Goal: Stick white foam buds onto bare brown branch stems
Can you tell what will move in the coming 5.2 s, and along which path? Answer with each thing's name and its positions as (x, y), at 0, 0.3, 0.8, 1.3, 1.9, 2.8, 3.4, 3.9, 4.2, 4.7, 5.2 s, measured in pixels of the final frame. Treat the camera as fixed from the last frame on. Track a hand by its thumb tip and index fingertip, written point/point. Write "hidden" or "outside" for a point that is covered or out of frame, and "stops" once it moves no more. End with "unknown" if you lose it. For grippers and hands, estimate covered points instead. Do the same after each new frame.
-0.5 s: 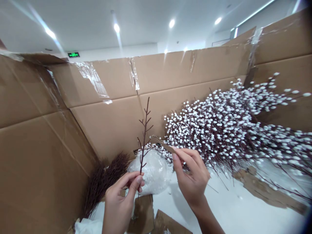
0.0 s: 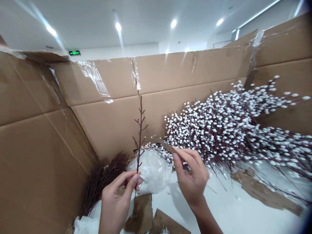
bare brown branch stem: (140, 140) (140, 140) (139, 140) (139, 139) (136, 139) (112, 142) (110, 145) (111, 146) (112, 146) (115, 147) (123, 143)
narrow cardboard glue strip: (167, 146) (163, 148) (160, 148) (160, 149) (161, 148) (168, 223) (168, 229) (168, 229) (168, 229) (166, 202) (167, 147)
left hand: (139, 175)/(140, 175) (137, 176)/(139, 176) (137, 176)/(139, 177) (137, 177)/(139, 177) (135, 177)/(137, 177) (113, 181)/(117, 176) (109, 185)/(113, 180) (110, 186)/(114, 182) (110, 187)/(114, 182) (113, 183)/(116, 179) (119, 180)/(122, 179)
right hand: (178, 156)/(173, 149) (174, 158)/(169, 152) (171, 159)/(167, 153) (170, 159)/(166, 153) (172, 159)/(168, 153) (179, 218)/(174, 217) (177, 224)/(171, 223) (179, 222)/(173, 223) (178, 222)/(173, 222) (175, 199)/(171, 198) (177, 156)/(173, 152)

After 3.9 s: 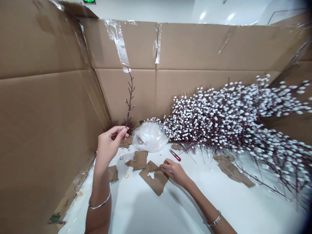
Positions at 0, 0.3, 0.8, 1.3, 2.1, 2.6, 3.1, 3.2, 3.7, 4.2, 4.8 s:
bare brown branch stem: (130, 105) (130, 106) (132, 108) (138, 107) (156, 115) (159, 116) stops
narrow cardboard glue strip: (156, 170) (156, 170) (158, 154) (170, 117) (172, 117) (172, 117) (176, 115) (176, 115) (176, 116) (176, 116) (181, 114)
left hand: (127, 129)/(128, 129) (127, 130)/(128, 130) (128, 129)/(130, 129) (132, 129)/(133, 131) (145, 135)/(145, 137) (146, 137)/(147, 138) stops
right hand: (164, 168)/(159, 168) (163, 167)/(160, 168) (165, 154)/(163, 154) (176, 124)/(174, 121) (179, 125)/(177, 120) (179, 125)/(176, 119) (183, 124)/(181, 119) (182, 124)/(181, 119) (182, 124)/(179, 119) (182, 124)/(179, 119) (188, 123)/(186, 118)

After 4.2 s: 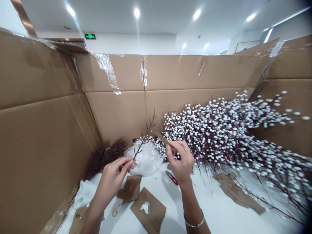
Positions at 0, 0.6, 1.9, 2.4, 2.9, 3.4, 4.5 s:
narrow cardboard glue strip: (163, 138) (168, 136) (168, 137) (170, 136) stops
right hand: (170, 146)/(166, 142) (175, 145)/(173, 141) (175, 145)/(173, 140) (178, 145)/(176, 140) stops

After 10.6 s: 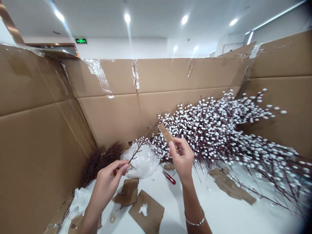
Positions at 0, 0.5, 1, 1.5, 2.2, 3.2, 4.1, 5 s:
bare brown branch stem: (142, 142) (143, 144) (143, 144) (143, 144) (142, 142) (136, 140) (123, 173) (150, 142)
narrow cardboard glue strip: (166, 134) (168, 134) (168, 133) (168, 134) (168, 134) (168, 140) (153, 205) (156, 202)
left hand: (127, 165)/(129, 166) (128, 166)/(130, 166) (129, 166)/(131, 167) (129, 167)/(130, 167) (127, 165)/(128, 167) (120, 165)/(122, 164) (122, 194)/(125, 193) (138, 163)/(140, 163)
right hand: (171, 143)/(170, 142) (173, 142)/(172, 141) (173, 143)/(172, 141) (173, 142)/(172, 141) (172, 142)/(172, 142) (174, 145)/(171, 144) (158, 193)/(158, 193) (153, 154)/(153, 157)

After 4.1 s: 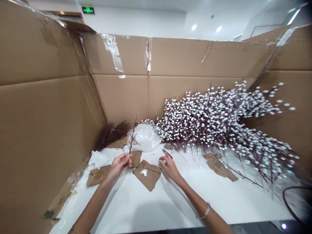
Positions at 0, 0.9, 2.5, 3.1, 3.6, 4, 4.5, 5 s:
bare brown branch stem: (132, 142) (157, 119) (152, 114) stops
left hand: (131, 155)/(132, 156) (143, 139)/(144, 139) (150, 127)/(150, 127) (151, 127)/(150, 128) stops
right hand: (158, 161)/(158, 161) (158, 128)/(158, 132) (154, 129)/(153, 133) stops

